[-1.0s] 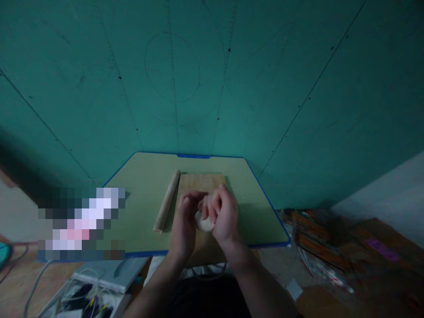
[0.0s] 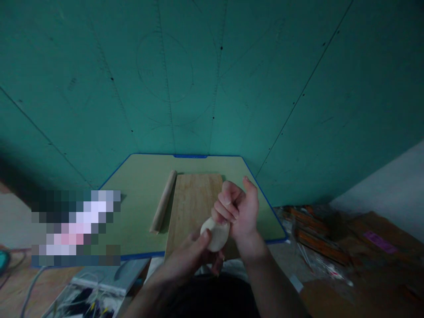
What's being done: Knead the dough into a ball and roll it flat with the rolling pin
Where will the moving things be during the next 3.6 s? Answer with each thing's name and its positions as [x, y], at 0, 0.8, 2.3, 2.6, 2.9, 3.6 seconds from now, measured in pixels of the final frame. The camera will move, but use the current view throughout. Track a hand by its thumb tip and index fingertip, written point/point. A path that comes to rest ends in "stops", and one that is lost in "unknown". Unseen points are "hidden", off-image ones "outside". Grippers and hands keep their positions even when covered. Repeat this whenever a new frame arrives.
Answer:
white lump of dough: [215, 233] [206, 225] [202, 224] [194, 256] [207, 207] hidden
left hand: [209, 227]/[223, 251] [220, 239]/[216, 227] unknown
right hand: [242, 175]/[230, 204] [218, 188]/[209, 198] [195, 224]/[187, 219] [185, 232]/[198, 250] [205, 188]/[206, 205] [199, 205]/[198, 196]

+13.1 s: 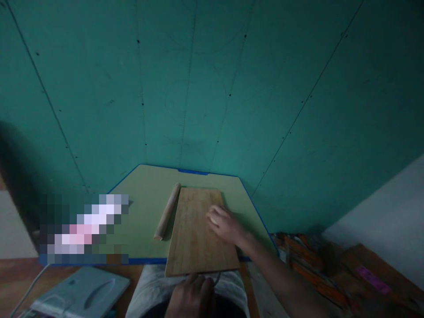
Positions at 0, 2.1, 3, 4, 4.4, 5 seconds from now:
white lump of dough: [213, 218] [226, 212] [211, 239] [212, 248] [211, 246] [212, 249]
right hand: [209, 222]/[207, 224] [215, 221]/[220, 201] [209, 252]/[202, 226] [215, 239]/[202, 228] [217, 242]/[213, 228] [225, 242]/[220, 230]

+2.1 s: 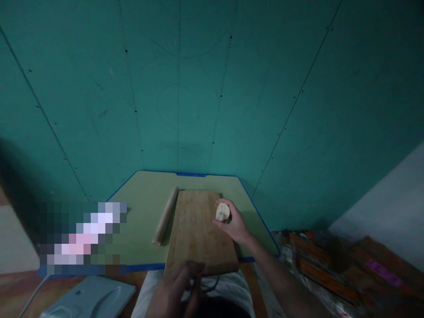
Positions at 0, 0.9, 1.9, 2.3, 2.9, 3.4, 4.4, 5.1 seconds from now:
white lump of dough: [223, 212] [205, 241] [204, 249] [203, 247] [204, 251] [208, 272] [202, 269] [205, 272]
right hand: [212, 222]/[216, 202] [203, 253]/[196, 227] [207, 240]/[194, 230] [209, 243]/[205, 229] [217, 242]/[211, 230] [216, 250]/[236, 266] [210, 259]/[227, 279] [213, 254]/[232, 269]

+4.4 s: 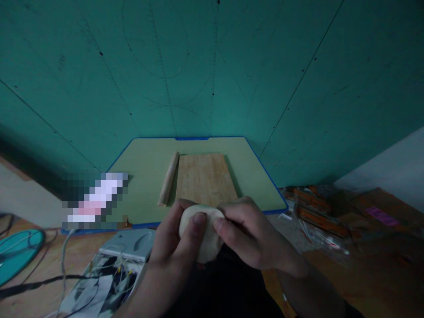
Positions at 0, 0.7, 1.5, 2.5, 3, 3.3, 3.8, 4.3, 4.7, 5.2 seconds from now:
white lump of dough: [203, 232] [207, 234] [206, 237] [200, 235] [205, 236] [211, 224] [218, 210] [216, 208] [216, 213] [211, 210]
left hand: [204, 210]/[198, 229] [209, 210]/[205, 225] [206, 212]/[205, 227] [202, 212]/[201, 226] [205, 216]/[205, 224] unknown
right hand: [210, 223]/[232, 240] [215, 217]/[237, 231] [225, 215]/[233, 232] [231, 190]/[215, 197] [328, 173]/[309, 182] [343, 184]/[326, 198] [237, 227]/[236, 176] [205, 229]/[203, 193] [223, 200]/[208, 197] [211, 209]/[202, 188]

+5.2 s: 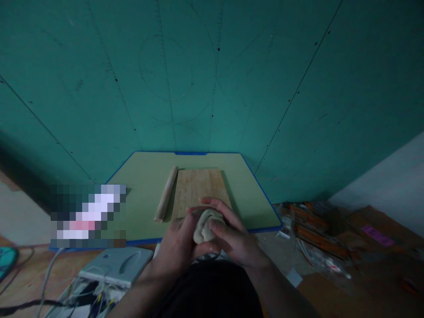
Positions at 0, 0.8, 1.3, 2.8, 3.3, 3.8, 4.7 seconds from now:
left hand: [218, 248]/[210, 217] [208, 244]/[209, 214] [200, 219]/[200, 222] [210, 220]/[211, 203] [186, 194]/[210, 200] unknown
right hand: [208, 225]/[200, 203] [204, 234]/[195, 205] [191, 242]/[190, 210] [214, 203]/[210, 204] [182, 222]/[183, 217] [183, 216]/[180, 187] [190, 188]/[197, 209]

